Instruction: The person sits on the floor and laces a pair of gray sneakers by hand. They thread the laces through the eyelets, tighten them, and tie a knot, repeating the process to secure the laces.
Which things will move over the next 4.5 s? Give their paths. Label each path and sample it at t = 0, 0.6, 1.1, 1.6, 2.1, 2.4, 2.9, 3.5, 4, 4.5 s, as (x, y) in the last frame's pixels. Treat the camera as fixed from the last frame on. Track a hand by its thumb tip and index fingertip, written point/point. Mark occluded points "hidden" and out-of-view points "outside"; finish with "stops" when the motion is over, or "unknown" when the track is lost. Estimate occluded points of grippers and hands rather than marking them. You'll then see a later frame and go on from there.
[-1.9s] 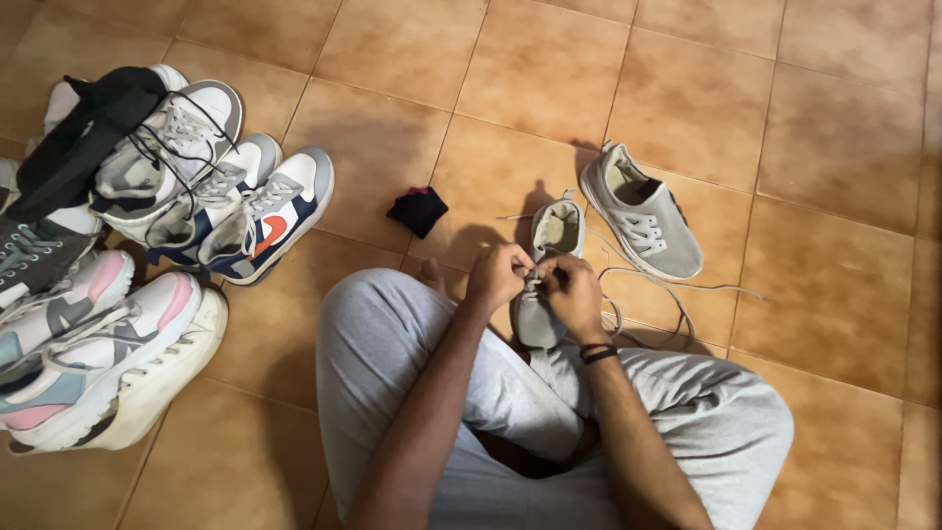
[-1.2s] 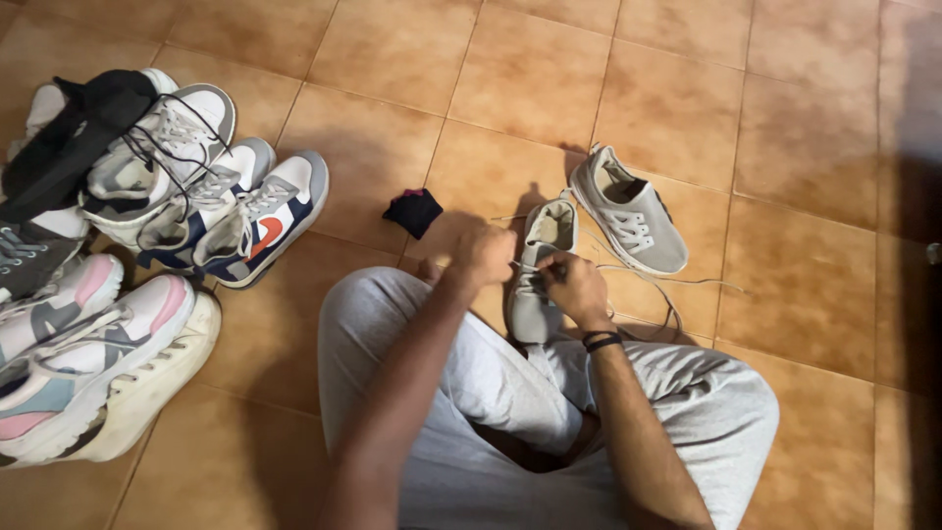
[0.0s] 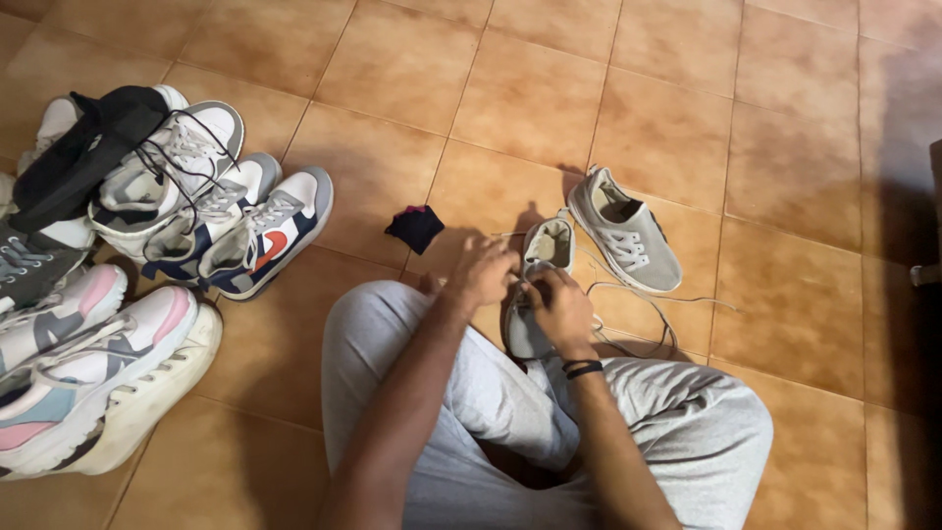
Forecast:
left hand: (508, 279)/(511, 267) (473, 260)/(471, 260) (522, 282)/(523, 279) (463, 258)/(464, 260) (525, 284)/(520, 280) (516, 277)/(513, 276) (531, 281)/(520, 275) (521, 281)/(518, 283) stops
right hand: (525, 287)/(533, 280) (535, 290)/(537, 284) (533, 285)/(539, 278) (533, 286)/(539, 286) (538, 281)/(542, 272) (532, 282)/(532, 275) (576, 279)/(575, 275) (555, 307)/(559, 302) (557, 299)/(566, 296) (550, 307)/(556, 301)

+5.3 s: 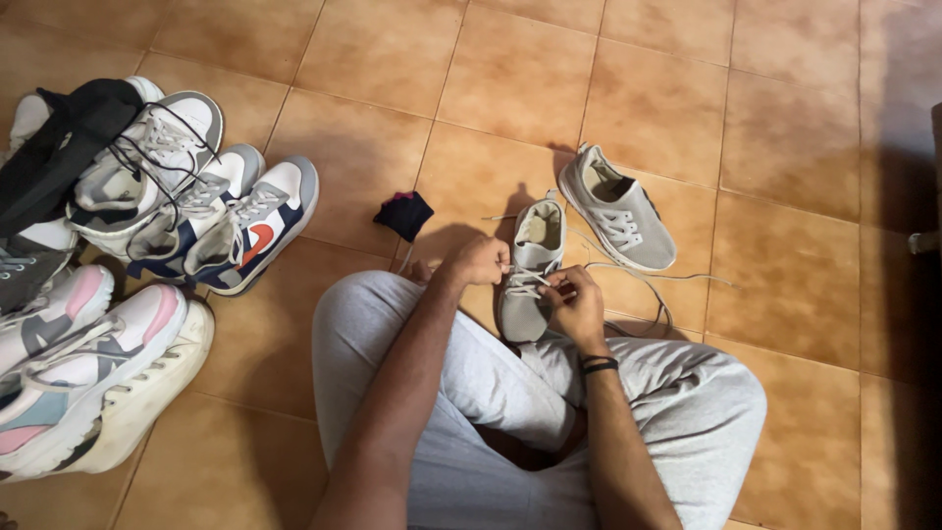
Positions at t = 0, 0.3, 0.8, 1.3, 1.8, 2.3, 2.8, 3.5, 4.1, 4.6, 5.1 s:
left hand: (499, 276)/(505, 267) (511, 269)/(510, 268) (507, 267)/(504, 266) (494, 238)/(509, 215) (512, 248)/(529, 228) (501, 250)/(503, 245) (496, 278)/(498, 274) (514, 278)/(509, 269) (505, 285)/(497, 281) (498, 278)/(501, 278) (491, 266)/(493, 264)
right hand: (542, 290)/(550, 284) (543, 283)/(546, 282) (528, 293)/(541, 273) (573, 265)/(578, 247) (568, 261)/(559, 247) (551, 264)/(551, 259) (521, 302)/(527, 292) (521, 288)/(524, 274) (555, 272)/(563, 270) (554, 279)/(560, 278) (548, 277)/(556, 268)

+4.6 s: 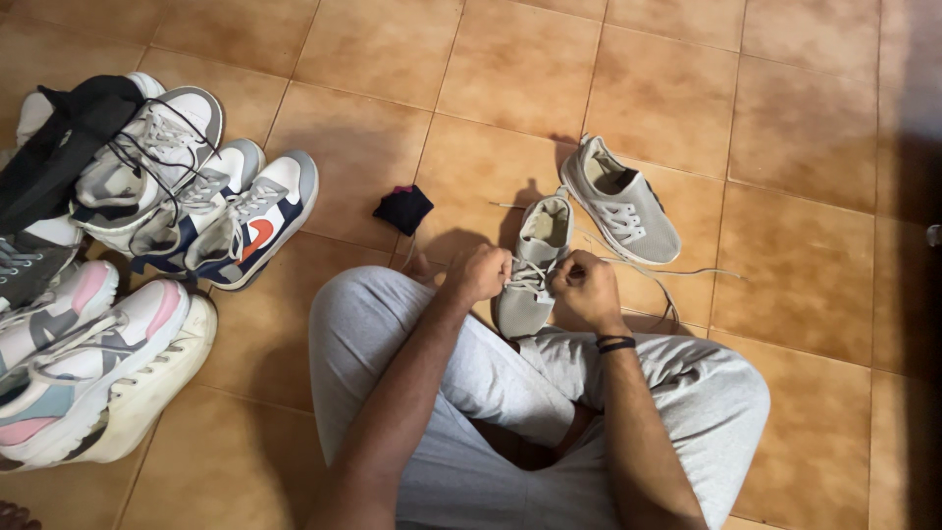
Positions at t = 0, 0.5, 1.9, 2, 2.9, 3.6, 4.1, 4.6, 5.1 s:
gray sneaker: (534, 266) (534, 267) (535, 265) (535, 265) (535, 265) (527, 266) (564, 292) (573, 276) (579, 290)
light gray shoelace: (530, 275) (527, 273) (531, 273) (532, 274) (533, 272) (519, 272) (556, 298) (557, 276) (551, 287)
left hand: (502, 274)/(505, 274) (496, 262)/(498, 260) (506, 263)/(496, 260) (502, 262)/(493, 258) (411, 222)/(400, 227) (454, 215)/(451, 188) (528, 282)/(520, 266) (527, 304)/(539, 244) (525, 288)/(550, 255)
right hand: (559, 275)/(564, 274) (553, 273)/(561, 264) (594, 285)/(595, 295) (602, 286)/(601, 293) (744, 307)/(755, 306) (532, 243)/(534, 230) (564, 280)/(570, 283) (577, 271)/(581, 271) (561, 301)/(556, 279)

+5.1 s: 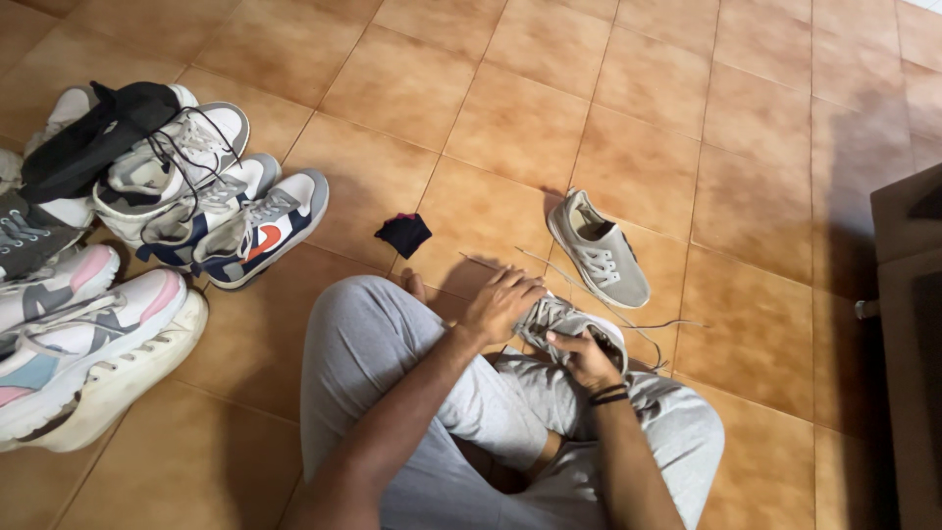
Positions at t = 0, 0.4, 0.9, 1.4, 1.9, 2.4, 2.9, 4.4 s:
gray sneaker: (565, 328) (564, 324) (558, 312) (561, 332) (572, 328) (571, 328) (568, 327) (528, 308)
light gray shoelace: (543, 319) (543, 311) (538, 302) (541, 320) (552, 319) (552, 317) (551, 320) (522, 316)
left hand: (516, 320)/(543, 291) (520, 320)/(541, 278) (506, 313)/(526, 272) (509, 315)/(538, 281) (513, 313)/(549, 280) (516, 317)/(545, 277) (516, 325)/(541, 277) (519, 313)/(482, 310)
right hand: (549, 335)/(546, 315) (549, 325)/(550, 319) (571, 316)/(576, 321) (567, 322)/(546, 313) (585, 312)/(558, 307) (572, 320)/(550, 312) (558, 310)/(550, 308) (540, 307)/(545, 274)

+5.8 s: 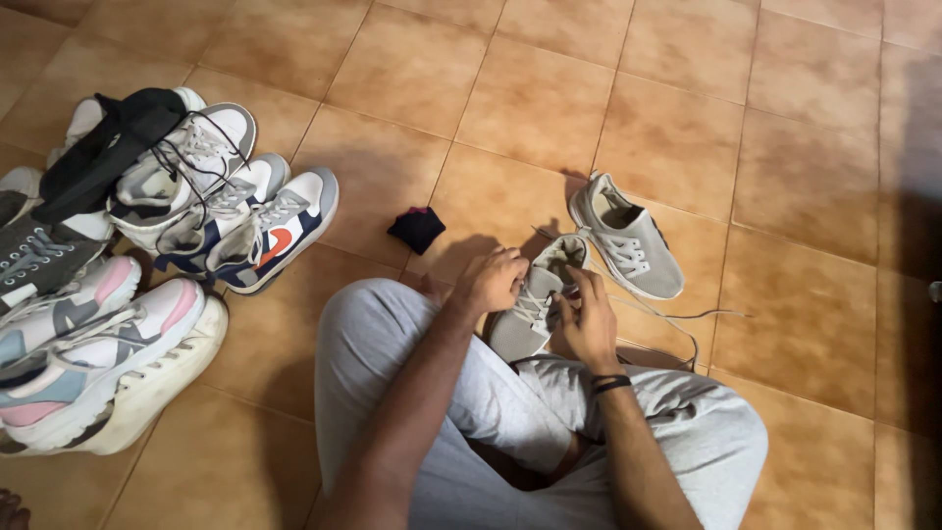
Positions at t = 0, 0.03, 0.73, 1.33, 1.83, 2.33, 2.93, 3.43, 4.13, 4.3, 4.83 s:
gray sneaker: (536, 297) (535, 297) (545, 291) (543, 289) (553, 284) stops
light gray shoelace: (533, 306) (532, 306) (537, 300) (530, 288) (540, 293) (546, 295) (550, 292) (555, 292) (556, 293) (556, 292) (563, 297)
left hand: (517, 284)/(516, 277) (516, 285)/(515, 277) (518, 286)/(513, 283) (445, 229)/(440, 239) (529, 274)/(519, 265) (524, 276)/(524, 277) (522, 276)/(524, 280) (520, 279)/(520, 283) (504, 280)/(500, 287) (500, 280)/(494, 290) (506, 297)/(498, 301)
right hand: (557, 296)/(567, 271) (557, 294)/(567, 269) (565, 276)/(567, 277) (562, 275)/(567, 266) (580, 289)/(583, 291) (592, 286)/(594, 292) (605, 277)/(611, 281) (609, 276)/(613, 279) (634, 309)/(628, 321) (641, 311)/(630, 322) (668, 335)/(655, 344)

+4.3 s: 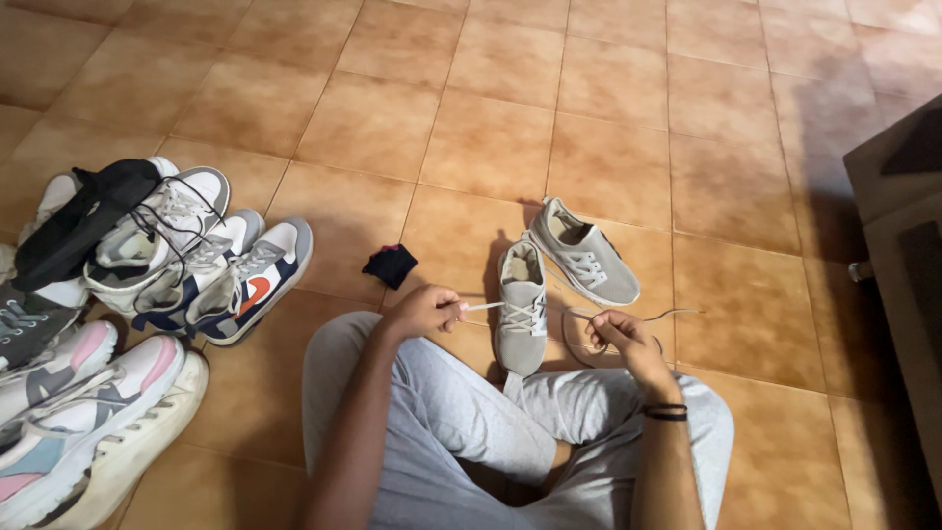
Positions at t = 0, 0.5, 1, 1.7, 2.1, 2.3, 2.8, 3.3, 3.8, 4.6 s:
left hand: (465, 307)/(461, 318) (469, 321)/(462, 326) (416, 316)/(414, 315) (491, 334)/(491, 323) (492, 333)/(494, 328) (497, 334)/(496, 328) stops
right hand: (598, 321)/(591, 333) (624, 340)/(615, 350) (698, 356)/(689, 358) (544, 322)/(546, 315) (534, 323)/(537, 317) stops

